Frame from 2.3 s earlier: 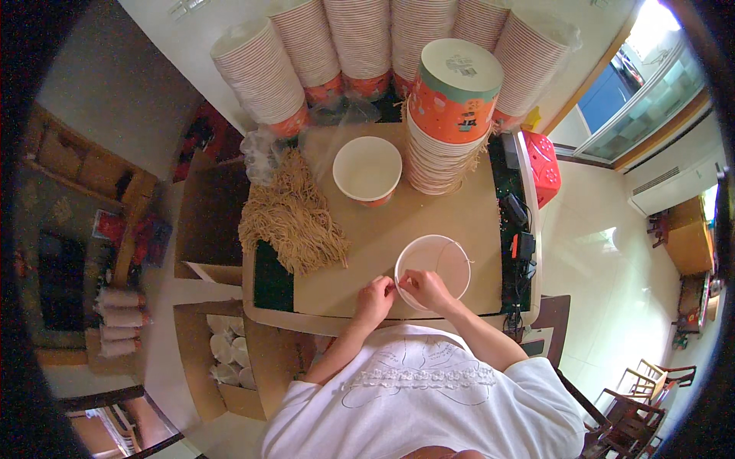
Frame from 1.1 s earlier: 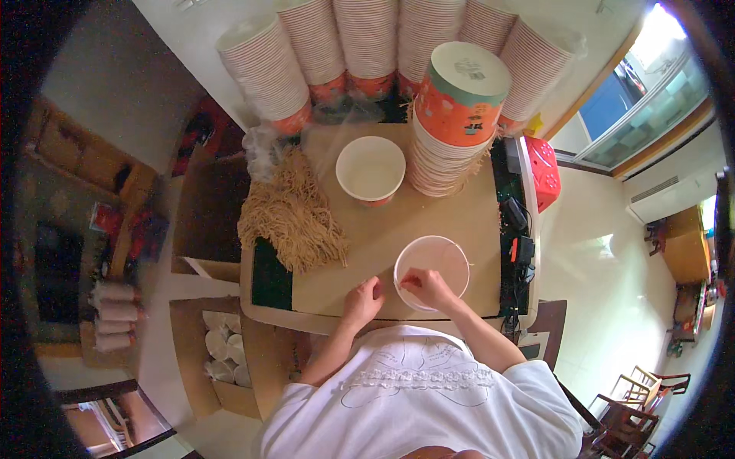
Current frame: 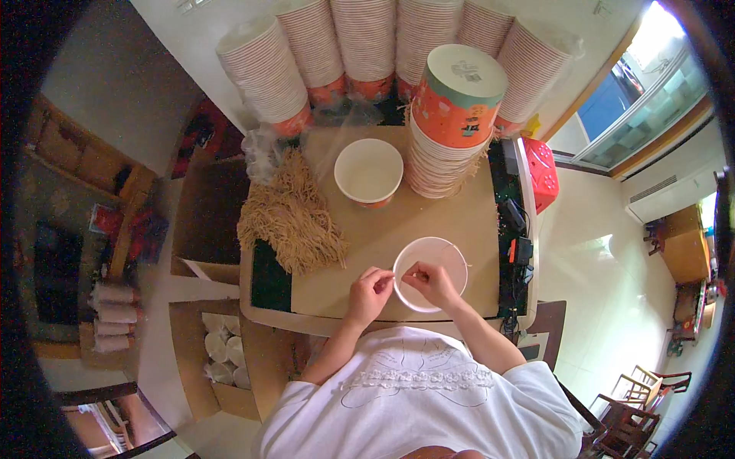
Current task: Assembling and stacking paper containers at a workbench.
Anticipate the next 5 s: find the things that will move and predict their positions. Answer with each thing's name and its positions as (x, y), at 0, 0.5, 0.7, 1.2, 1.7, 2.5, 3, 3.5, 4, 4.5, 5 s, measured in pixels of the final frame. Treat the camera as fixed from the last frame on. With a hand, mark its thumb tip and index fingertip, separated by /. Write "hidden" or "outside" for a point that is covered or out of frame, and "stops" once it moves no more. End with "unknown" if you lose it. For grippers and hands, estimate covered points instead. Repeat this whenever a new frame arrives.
left hand: (392, 281)/(392, 274) (397, 279)/(400, 274) (389, 278)/(391, 273) (397, 280)/(399, 283) (406, 288)/(406, 275) (392, 276)/(394, 287) (396, 279)/(395, 288) (397, 279)/(396, 286) (396, 280)/(396, 282) (402, 281)/(401, 274) (397, 278)/(399, 280)

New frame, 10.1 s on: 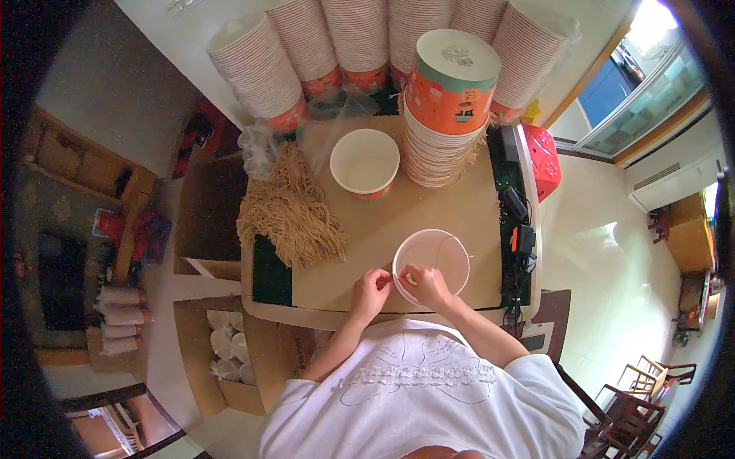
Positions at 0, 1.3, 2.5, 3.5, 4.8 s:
tan twine handle string: (400, 277) (404, 276) (412, 263) (419, 259) (417, 266)
left hand: (391, 281)/(388, 278) (399, 279)/(398, 278) (401, 271)/(404, 266) (412, 263)/(412, 261) (413, 265)/(414, 263)
right hand: (402, 280)/(407, 277) (407, 283)/(406, 279) (415, 267)/(415, 266) (425, 256)/(430, 262) (428, 272)/(425, 263)

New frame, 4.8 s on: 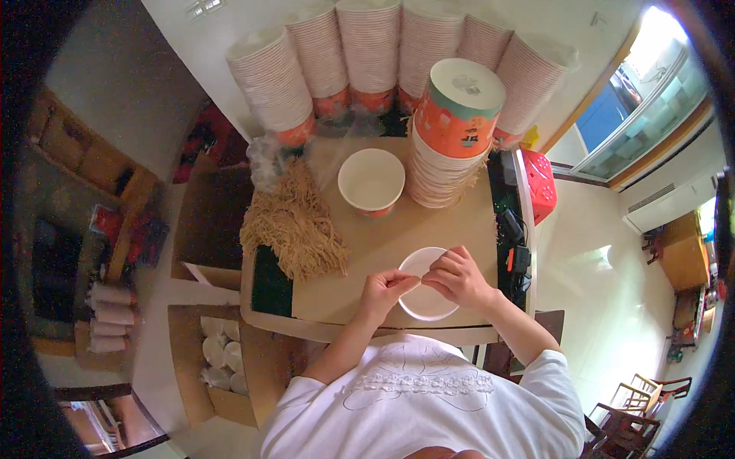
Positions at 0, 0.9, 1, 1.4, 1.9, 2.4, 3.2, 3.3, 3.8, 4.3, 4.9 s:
tan twine handle string: (419, 280) (417, 284) (416, 285) (419, 282) (422, 284) (417, 278) (416, 277) (416, 277) (415, 276) (429, 272) (407, 290)
left hand: (415, 280)/(416, 278) (414, 282)/(416, 281) (412, 281)/(414, 281) (413, 279)/(415, 282) (417, 282)/(417, 281) (408, 276)/(412, 274) (409, 279)/(411, 277) (409, 279)/(411, 278) (408, 277)/(410, 277) (407, 275)/(409, 268) (390, 291)/(389, 281)
right hand: (429, 286)/(428, 278) (426, 276)/(429, 275) (425, 277)/(428, 274) (427, 286)/(428, 277) (423, 279)/(428, 282) (418, 281)/(414, 275) (424, 271)/(419, 275) (422, 274)/(415, 272) (422, 273)/(416, 274) (466, 244)/(462, 248) (409, 291)/(409, 289)

